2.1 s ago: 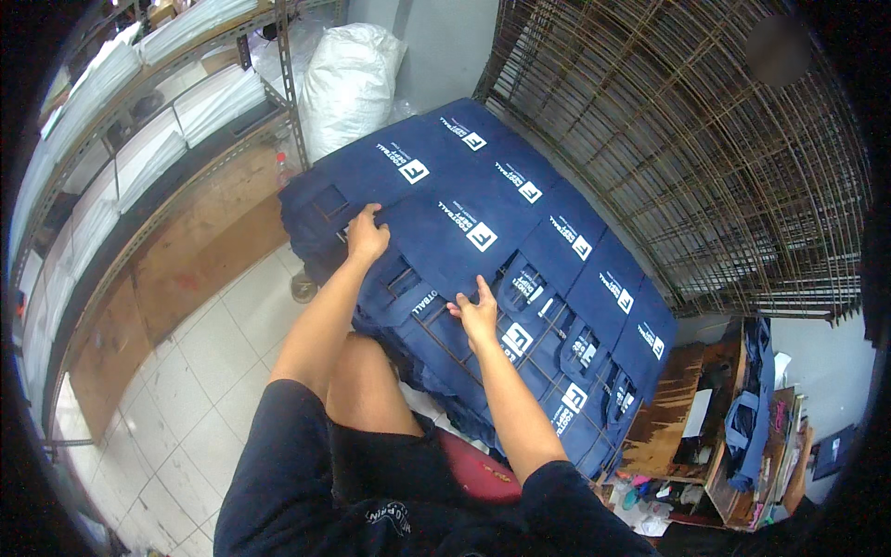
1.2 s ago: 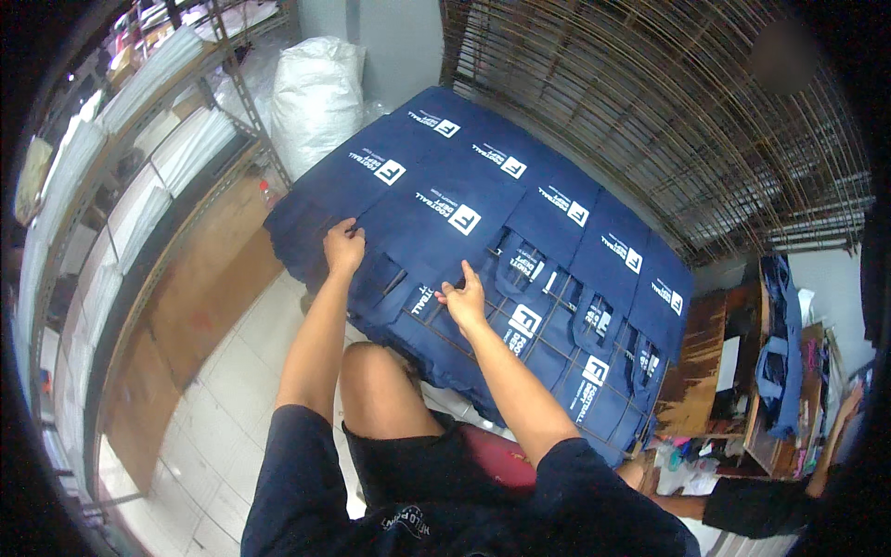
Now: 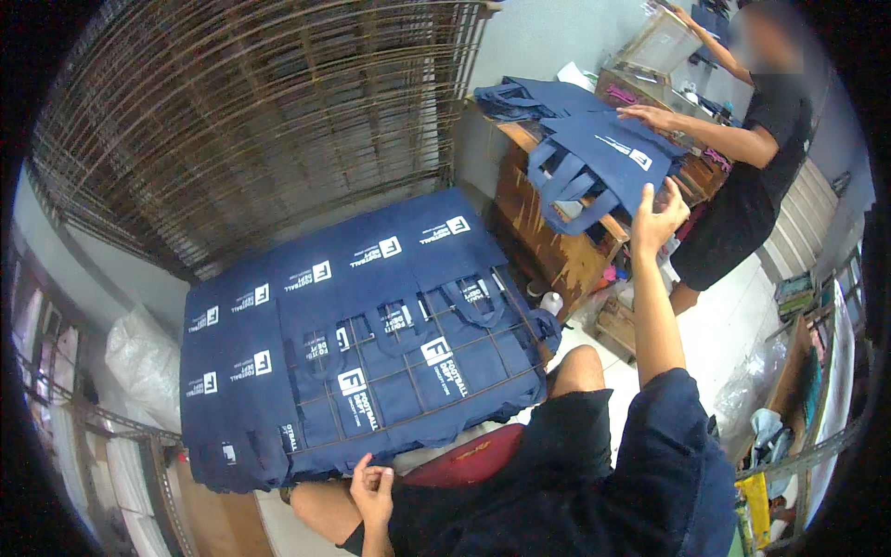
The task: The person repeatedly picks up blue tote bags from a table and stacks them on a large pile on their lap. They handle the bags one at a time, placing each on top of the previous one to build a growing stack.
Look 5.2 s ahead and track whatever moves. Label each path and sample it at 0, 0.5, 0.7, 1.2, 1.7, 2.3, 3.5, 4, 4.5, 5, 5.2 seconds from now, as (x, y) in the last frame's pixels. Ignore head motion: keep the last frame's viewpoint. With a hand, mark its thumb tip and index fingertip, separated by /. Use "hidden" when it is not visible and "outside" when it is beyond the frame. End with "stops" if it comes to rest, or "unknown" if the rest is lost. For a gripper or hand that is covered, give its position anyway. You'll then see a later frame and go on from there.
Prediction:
navy printed tote bag: (613, 156) (604, 154) (611, 173) (600, 332) (342, 298) (331, 357) (323, 365) stops
left hand: (390, 470)/(371, 456) (444, 442)/(430, 429) (493, 409)/(492, 400) (510, 369)/(525, 365) (269, 339)/(263, 315) (305, 403)/(288, 396) (296, 411)/(283, 406) (294, 413)/(281, 407) (284, 425)/(263, 424) (498, 465)/(488, 457) (495, 463)/(479, 466)
right hand: (642, 190)/(661, 185) (631, 196)/(633, 198) (664, 209)/(664, 195) (676, 319)/(658, 256) (414, 276)/(397, 244) (383, 356)/(384, 333) (380, 365)/(381, 341) (375, 371)/(377, 346) (440, 356)/(440, 332) (502, 348)/(512, 316) (496, 352)/(507, 320)

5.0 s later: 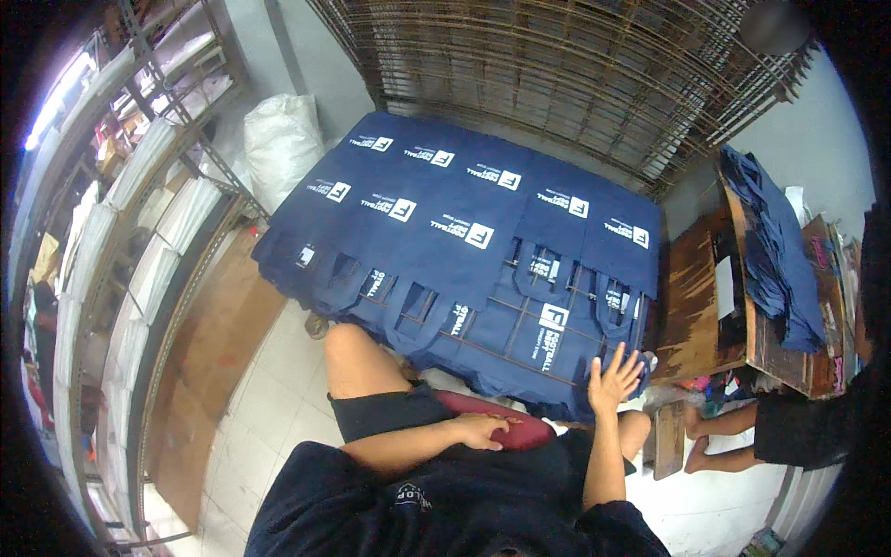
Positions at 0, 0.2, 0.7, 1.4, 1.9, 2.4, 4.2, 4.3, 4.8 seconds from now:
navy printed tote bag: hidden hidden hidden hidden (807, 263) (771, 283) (536, 284) stops
left hand: (508, 446)/(505, 433) (505, 443)/(491, 433) (496, 436)/(486, 430) (497, 427)/(492, 430) (484, 423)/(497, 426) (584, 432)/(594, 409) (474, 302)/(474, 284) stops
right hand: (598, 362)/(626, 345) (591, 361)/(619, 345) (574, 359)/(614, 343) (750, 342)/(772, 339) (831, 321)/(810, 302) (816, 321)/(825, 302) (568, 330)/(585, 312) stops

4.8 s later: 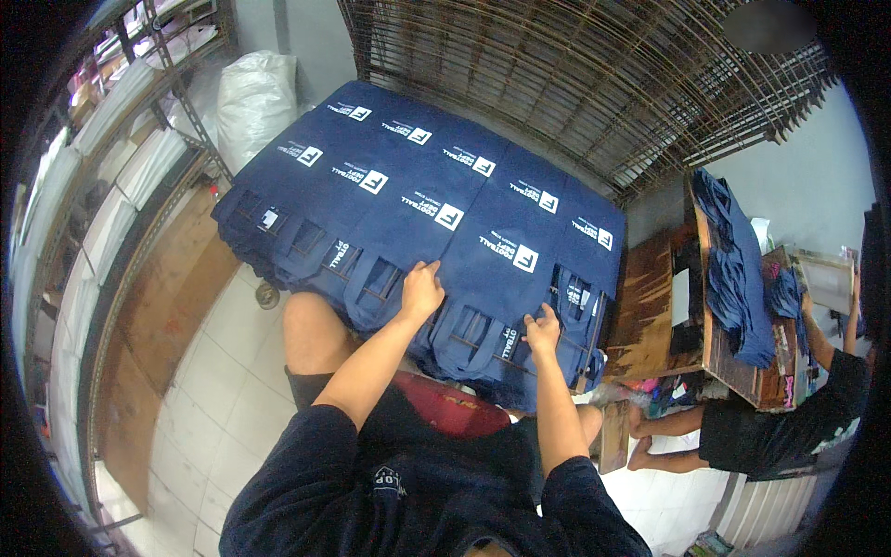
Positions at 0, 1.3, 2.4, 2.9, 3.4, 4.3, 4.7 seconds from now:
left hand: (435, 279)/(436, 260) (455, 436)/(435, 427) (451, 435)/(430, 426) (451, 434)/(429, 426) (452, 434)/(431, 427) (450, 434)/(432, 425) (444, 432)/(423, 423)
right hand: (527, 315)/(543, 304) (468, 413)/(478, 420) (465, 409)/(475, 418) (464, 409)/(475, 416) (464, 410)/(473, 418) (467, 409)/(477, 414) (671, 355)/(675, 346)

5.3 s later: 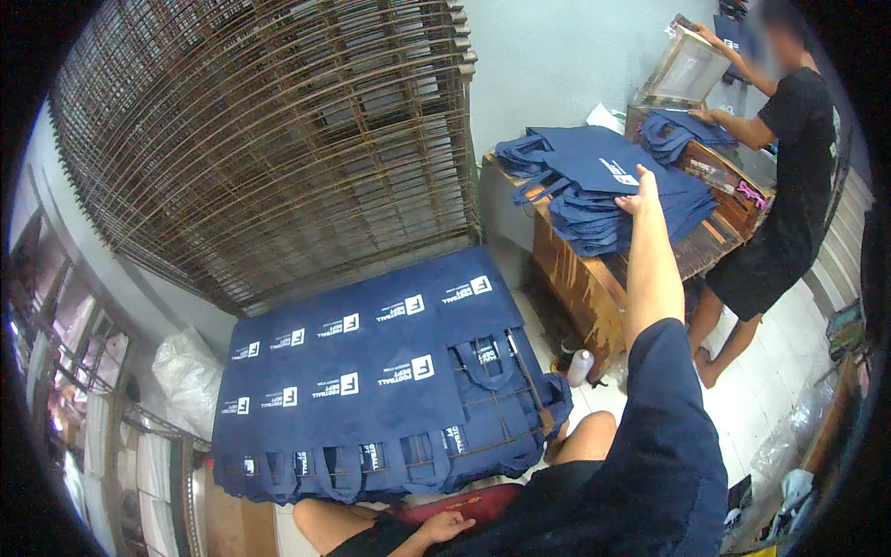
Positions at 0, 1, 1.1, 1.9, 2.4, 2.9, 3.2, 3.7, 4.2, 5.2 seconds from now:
navy printed tote bag: (596, 162) (584, 165) (557, 211) (479, 344) (489, 361) stops
left hand: (474, 521)/(460, 529) (484, 509)/(469, 518) (490, 504)/(475, 512) (469, 394)/(467, 384) (466, 408)/(450, 395) (459, 412)/(449, 402) (459, 413)/(450, 403) (459, 412)/(448, 402) (501, 528)/(496, 512) (485, 525)/(471, 526)
right hand: (634, 163)/(631, 181) (617, 116)/(606, 90) (576, 151)/(542, 122) (558, 350)/(544, 322) (547, 368)/(538, 346) (543, 370)/(535, 348) (543, 371)/(536, 350) (542, 372)/(536, 351) (587, 380)/(590, 368) (688, 172)/(681, 188)

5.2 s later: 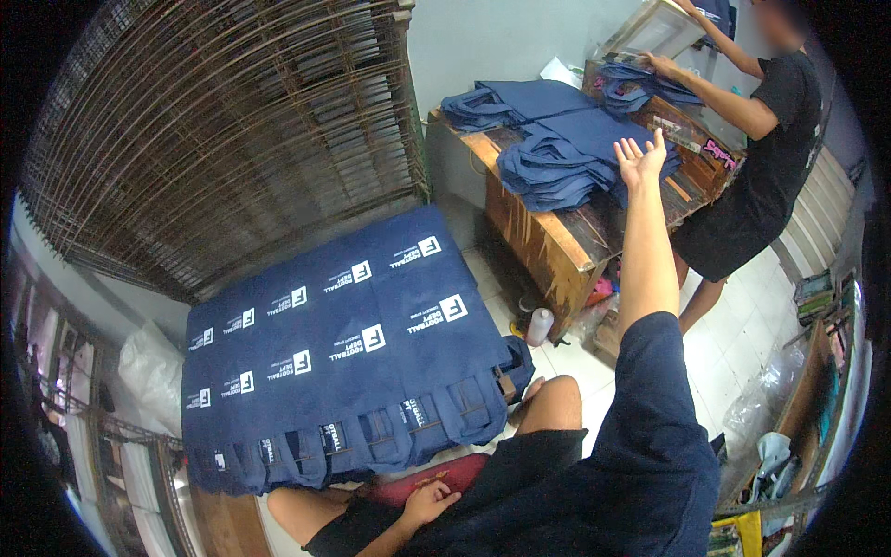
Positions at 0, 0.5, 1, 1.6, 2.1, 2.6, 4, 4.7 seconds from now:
navy printed tote bag: hidden (643, 128) (575, 148) (247, 397) (173, 476) (179, 465) (191, 479) (191, 479)
left hand: (459, 496)/(446, 497) (458, 495)/(445, 498) (501, 439)/(500, 402) (261, 378)/(245, 327) (154, 447)/(147, 412) (195, 483)/(199, 483) (227, 485)/(215, 488) (296, 530)/(281, 520)
right hand: (658, 127)/(649, 144) (631, 134)/(623, 143) (599, 175)/(595, 172) (407, 386)/(378, 397) (303, 424)/(294, 404) (246, 457)/(250, 426) (384, 395)/(398, 391) (644, 178)/(646, 179)

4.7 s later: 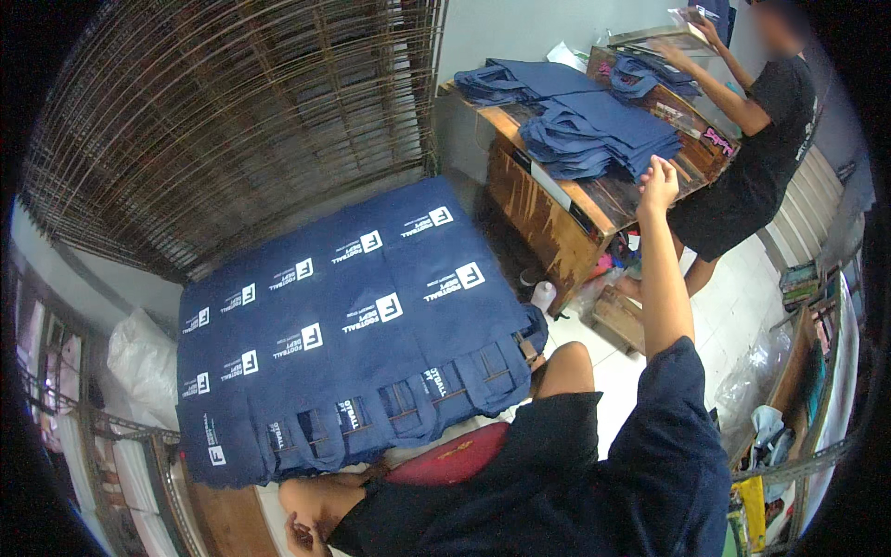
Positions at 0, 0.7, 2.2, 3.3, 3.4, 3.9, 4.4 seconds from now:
navy printed tote bag: hidden (611, 87) (536, 68) (264, 397) (263, 396) (280, 426) (280, 425)
left hand: (314, 522)/(295, 513) (389, 503)/(380, 501) (461, 324)/(527, 323) (198, 430)/(207, 413) (218, 442)/(224, 434) (259, 464)/(243, 467) (259, 468)/(248, 467)
right hand: (652, 156)/(654, 157) (646, 106)/(625, 128) outside (418, 338)/(405, 310) (393, 336)/(380, 312) (365, 360)/(355, 344) (366, 363)/(358, 354)

